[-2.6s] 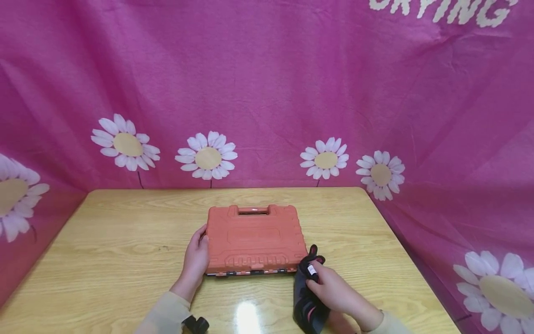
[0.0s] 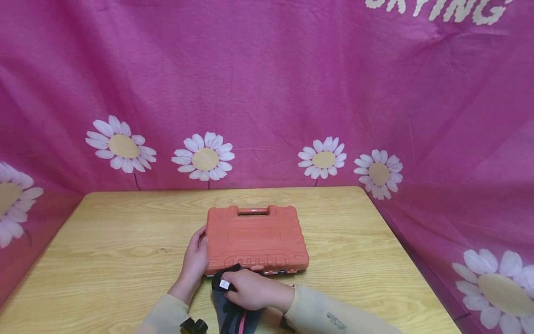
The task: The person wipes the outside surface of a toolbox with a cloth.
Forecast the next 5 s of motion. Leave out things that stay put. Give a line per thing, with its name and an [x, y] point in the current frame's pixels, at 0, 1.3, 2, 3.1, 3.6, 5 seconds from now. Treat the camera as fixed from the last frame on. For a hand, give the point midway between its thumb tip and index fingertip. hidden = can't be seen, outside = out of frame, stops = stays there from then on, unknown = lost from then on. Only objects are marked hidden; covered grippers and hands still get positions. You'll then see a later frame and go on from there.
folded gray cloth with black trim: [235, 302] [238, 301] [267, 251] [327, 200] [328, 204] [326, 206]
right hand: [231, 287] [233, 286] [277, 230] [341, 190] [341, 195] [340, 197]

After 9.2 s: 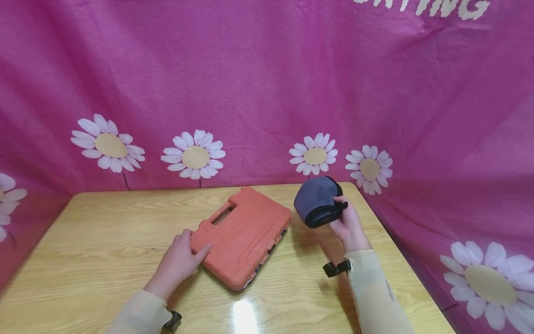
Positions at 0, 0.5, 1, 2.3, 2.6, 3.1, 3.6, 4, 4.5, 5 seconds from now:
folded gray cloth with black trim: [319, 201] [318, 202] [317, 202] [318, 202] [317, 202] [317, 202] [317, 204] [317, 205] [316, 218] [307, 255]
left hand: [209, 235] [215, 244] [218, 249] [227, 248] [231, 249] [232, 248] [231, 246] [217, 231] stops
right hand: [333, 192] [332, 193] [331, 193] [332, 193] [331, 193] [331, 194] [329, 195] [329, 196] [323, 203] [311, 240]

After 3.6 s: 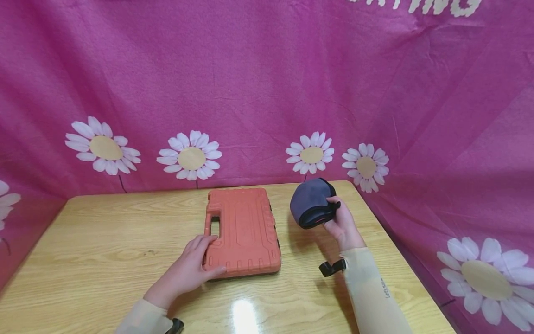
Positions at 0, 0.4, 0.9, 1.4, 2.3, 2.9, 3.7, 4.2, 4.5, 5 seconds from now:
folded gray cloth with black trim: [314, 203] [314, 204] [313, 217] [304, 254] [289, 276] [277, 287] [243, 292] [226, 295] stops
left hand: [228, 246] [214, 232] stops
right hand: [326, 194] [326, 194] [319, 202] [308, 239] [283, 268] [265, 277] [234, 284] [219, 289] [215, 290] [217, 286]

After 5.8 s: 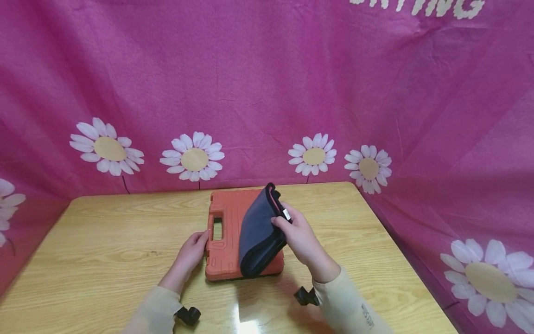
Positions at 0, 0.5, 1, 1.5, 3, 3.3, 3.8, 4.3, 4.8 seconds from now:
folded gray cloth with black trim: [263, 233] [290, 204] [306, 198] stops
left hand: [214, 230] [215, 238] [223, 245] [222, 243] [216, 228] [208, 229] [205, 242] [211, 245] [208, 240]
right hand: [272, 211] [304, 192] [319, 187] [323, 186] stops

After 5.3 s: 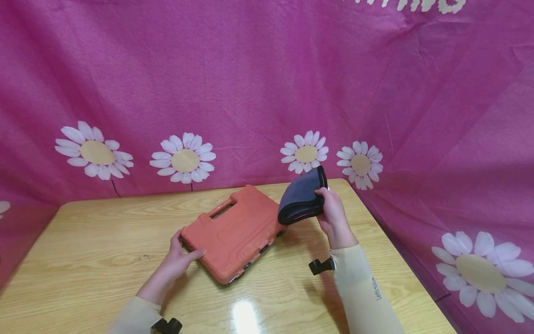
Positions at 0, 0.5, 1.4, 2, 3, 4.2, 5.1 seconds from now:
left hand: [198, 235] [196, 232] [195, 231] [198, 237] [196, 231] [198, 217] [236, 202]

